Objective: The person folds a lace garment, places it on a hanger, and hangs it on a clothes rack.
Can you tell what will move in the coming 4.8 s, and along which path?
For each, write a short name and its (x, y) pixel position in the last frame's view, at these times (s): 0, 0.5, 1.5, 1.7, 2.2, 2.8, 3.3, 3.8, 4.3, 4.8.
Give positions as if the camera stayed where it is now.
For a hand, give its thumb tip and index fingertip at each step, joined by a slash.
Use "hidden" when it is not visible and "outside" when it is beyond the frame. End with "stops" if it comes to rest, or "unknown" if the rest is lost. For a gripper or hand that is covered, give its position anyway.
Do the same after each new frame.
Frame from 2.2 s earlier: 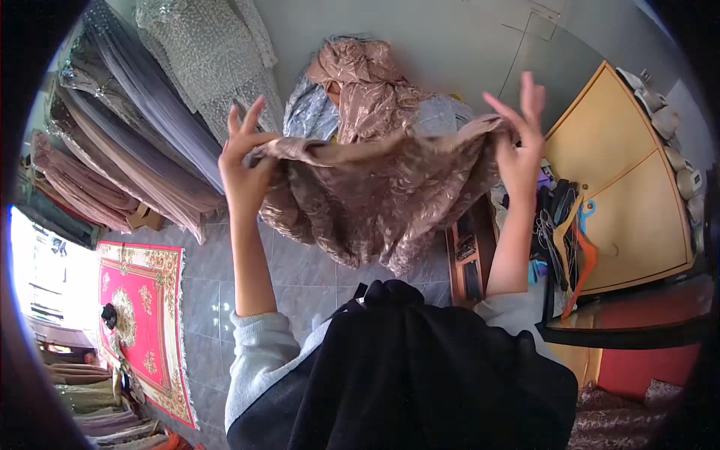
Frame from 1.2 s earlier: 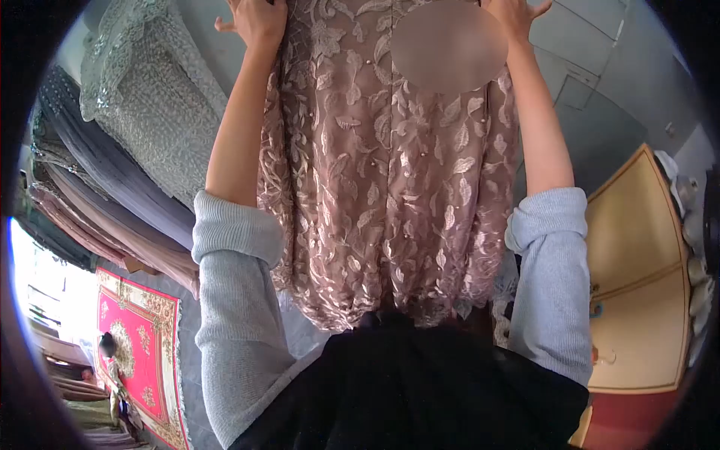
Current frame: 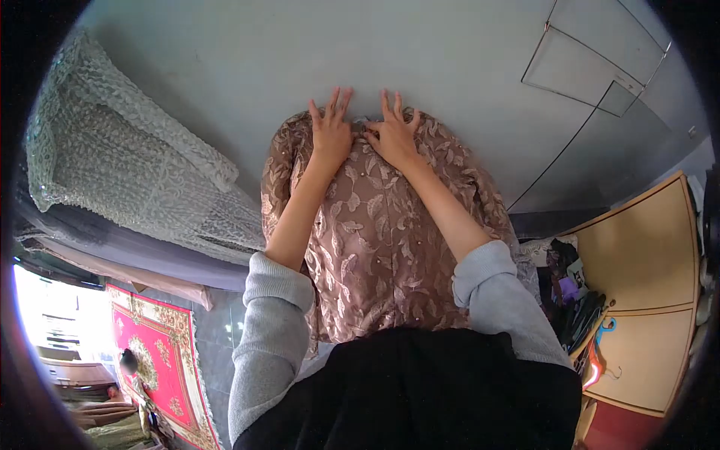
dusty-pink lace garment: (380, 225) (383, 219) (388, 228) (386, 228) (385, 227) (388, 224) (389, 227) (391, 231) (393, 232) (397, 231)
left hand: (349, 129)/(343, 127) (354, 121)/(353, 114) (372, 117)/(372, 122) (376, 121)/(375, 128) (376, 109)/(383, 115) (398, 123)/(387, 118) (374, 93)/(367, 92) (394, 154)/(377, 144) (397, 158)/(389, 158) (382, 126)/(375, 125)
right hand: (368, 136)/(368, 125) (369, 124)/(370, 110) (384, 123)/(382, 125) (390, 123)/(386, 125) (389, 125)/(383, 125) (399, 126)/(394, 125) (398, 137)/(390, 135) (405, 176)/(404, 176) (406, 176)/(403, 176) (415, 223)/(407, 225)

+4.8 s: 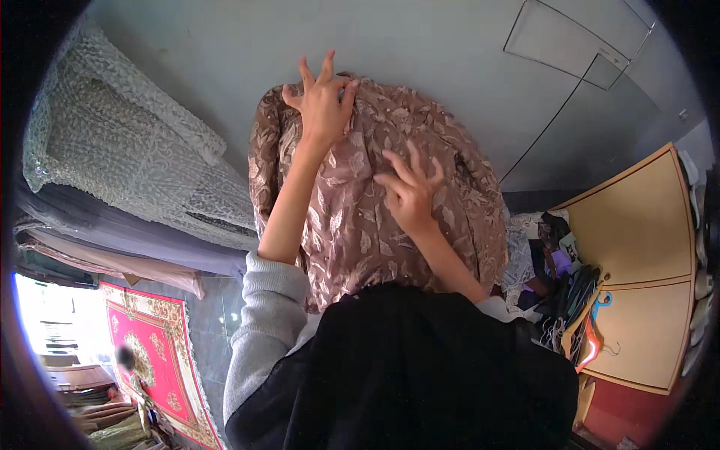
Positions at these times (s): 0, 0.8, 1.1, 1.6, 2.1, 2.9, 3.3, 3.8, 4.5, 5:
dusty-pink lace garment: (371, 189) (380, 208) (376, 211) (378, 219) (379, 220) (380, 209) (396, 228) (407, 243) (438, 234) (382, 247)
left hand: (354, 85)/(348, 86) (388, 195)/(356, 196) (379, 225)/(366, 213) (381, 236)/(366, 229) (377, 230)/(368, 225) (257, 161)/(246, 166) (304, 243)/(302, 232) (421, 315)/(411, 311) (418, 104)/(422, 100) (340, 100)/(351, 83)
right hand: (389, 181)/(381, 183) (388, 234)/(390, 234) (389, 245)/(390, 244) (387, 254)/(388, 252) (397, 278)/(393, 278) (425, 235)/(422, 224) (397, 252)/(397, 223) (410, 273)/(408, 257) (438, 263)/(447, 255) (460, 309)/(471, 294)

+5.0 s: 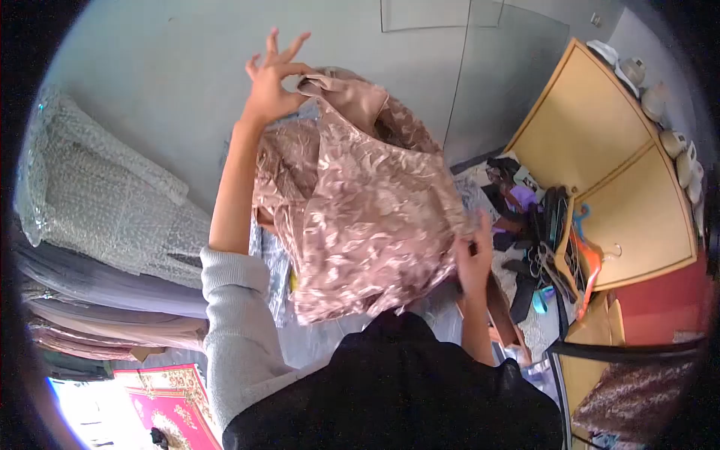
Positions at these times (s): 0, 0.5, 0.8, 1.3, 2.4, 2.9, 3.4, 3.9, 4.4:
dusty-pink lace garment: (377, 202) (439, 345) (454, 396) (457, 427) hidden (390, 338) (396, 312) (396, 307) (395, 285)
left hand: (306, 91)/(313, 75) (276, 305)/(246, 318) (311, 402)/(277, 412) (292, 445)/(282, 430) unknown
right hand: (459, 238)/(464, 222) (566, 298)/(576, 284) (586, 305)/(598, 295) (608, 308)/(613, 298) unknown

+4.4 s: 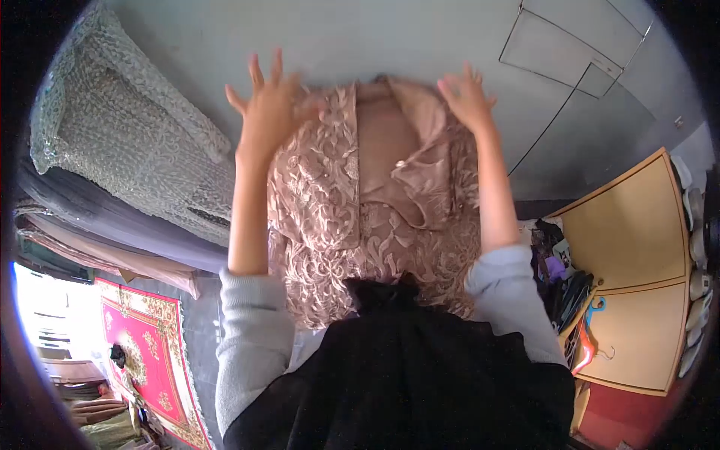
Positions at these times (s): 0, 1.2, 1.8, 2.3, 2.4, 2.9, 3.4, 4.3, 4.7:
dusty-pink lace garment: (377, 191) (372, 230) (381, 230) (380, 243) (384, 249) (389, 251) (399, 244) (414, 250) (414, 250)
left hand: (312, 115)/(298, 77) (350, 197)/(350, 163) (384, 275)/(372, 257) (360, 319)/(352, 306) (345, 314)/(338, 307) (358, 321)/(341, 304) (377, 327)/(369, 308) (502, 381)/(507, 377) (526, 370)/(533, 364)
right hand: (438, 87)/(447, 81) (420, 239)/(431, 202) (395, 299)/(421, 269) (428, 293)/(429, 291) (452, 288)/(448, 286) (441, 304)/(450, 285) (419, 321)/(420, 308) (511, 387)/(519, 386) (528, 382)/(533, 380)

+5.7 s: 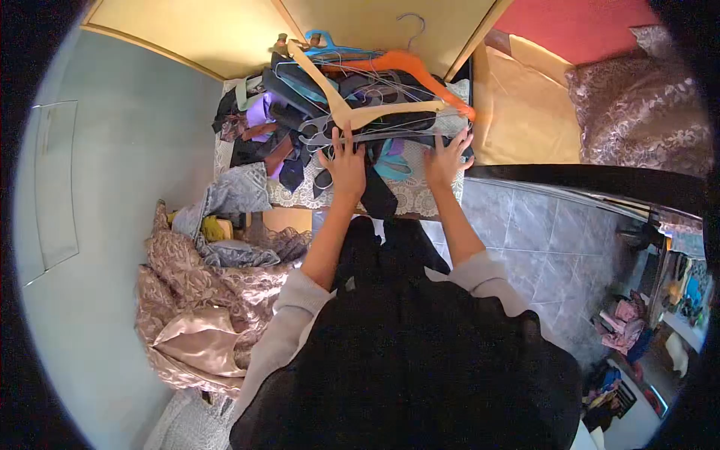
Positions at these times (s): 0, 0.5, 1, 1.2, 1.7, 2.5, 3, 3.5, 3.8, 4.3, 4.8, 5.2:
dusty-pink lace garment: (197, 332) (197, 332) (197, 332) (197, 332) (197, 332) (197, 332) (197, 332) (205, 348) (210, 336) (198, 370) (199, 350) (202, 353)
black hanger with metal hook: (399, 138) (385, 155) (386, 160) (392, 158) (412, 195) (316, 253) (257, 365) (243, 417) (241, 414) (236, 388) (228, 358) (222, 362)
left hand: (361, 152)/(359, 148) (367, 152)/(362, 148) (369, 146)/(365, 136) (369, 144)/(365, 135) (375, 145)/(372, 139) (312, 277)/(297, 263) (269, 377)/(254, 377) (254, 423)/(243, 424) (249, 423)/(238, 423) (242, 398)/(231, 398) (233, 365)/(222, 364) (230, 385)/(220, 391)
right hand: (428, 151)/(438, 133) (421, 191)/(430, 178) (403, 188)/(415, 176) (410, 188)/(422, 178) (429, 234)/(439, 221) (367, 249)/(364, 225) (268, 336)/(252, 331) (216, 327)/(207, 295) (225, 319)/(224, 299) (193, 359)/(195, 356) (233, 352)/(217, 360) (228, 358)/(215, 362)

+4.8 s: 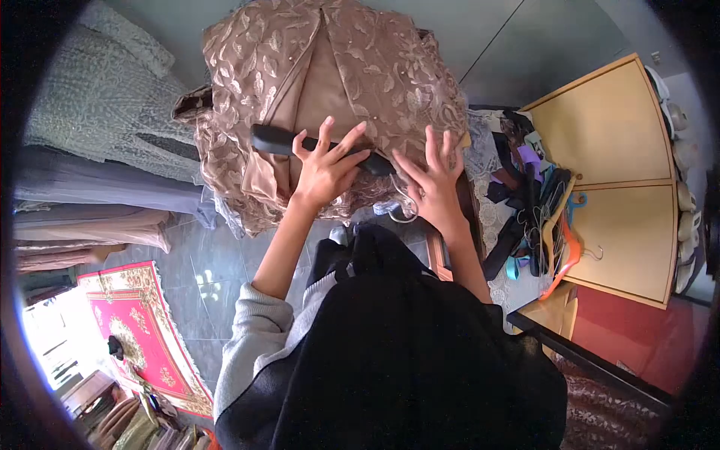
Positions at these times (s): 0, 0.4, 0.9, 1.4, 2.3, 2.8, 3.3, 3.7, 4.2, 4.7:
dusty-pink lace garment: (335, 101) (324, 105) (313, 108) (320, 110) (328, 119) (327, 116) (323, 107) stops
black hanger with metal hook: (377, 164) (379, 156) (405, 141) (351, 180) (355, 206) (349, 204) stops
left hand: (354, 169)/(365, 154) (317, 165)/(300, 147) (231, 175)/(227, 181) (321, 181)/(313, 184) (331, 208)/(340, 183) (330, 212)/(338, 184) (338, 195)/(337, 161) (294, 18)/outside (305, 16)/(314, 6) (302, 20)/(310, 10)
right hand: (409, 179)/(395, 153) (386, 166)/(382, 146) (408, 155)/(405, 133) (372, 188)/(360, 177) (368, 203)/(353, 197) (362, 210)/(348, 196) (338, 37)/(330, 22) (329, 9)/(325, 7) (324, 15)/(324, 16) (324, 40)/(328, 42)

